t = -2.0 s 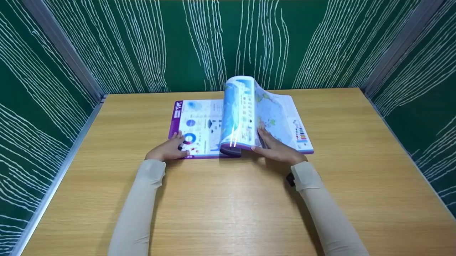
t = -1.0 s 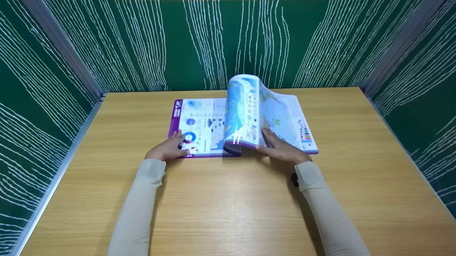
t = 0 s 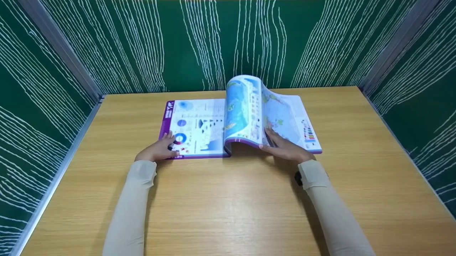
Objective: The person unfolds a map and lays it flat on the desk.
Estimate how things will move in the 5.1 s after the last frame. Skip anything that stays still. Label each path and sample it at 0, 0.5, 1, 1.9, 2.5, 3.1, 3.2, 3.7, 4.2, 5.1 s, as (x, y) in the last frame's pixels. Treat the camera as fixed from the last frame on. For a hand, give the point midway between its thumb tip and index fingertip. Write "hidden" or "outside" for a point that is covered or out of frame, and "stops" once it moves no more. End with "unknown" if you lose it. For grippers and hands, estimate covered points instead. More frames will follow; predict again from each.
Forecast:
left hand: (187, 143) (184, 142) (185, 142) (180, 141) (178, 141) stops

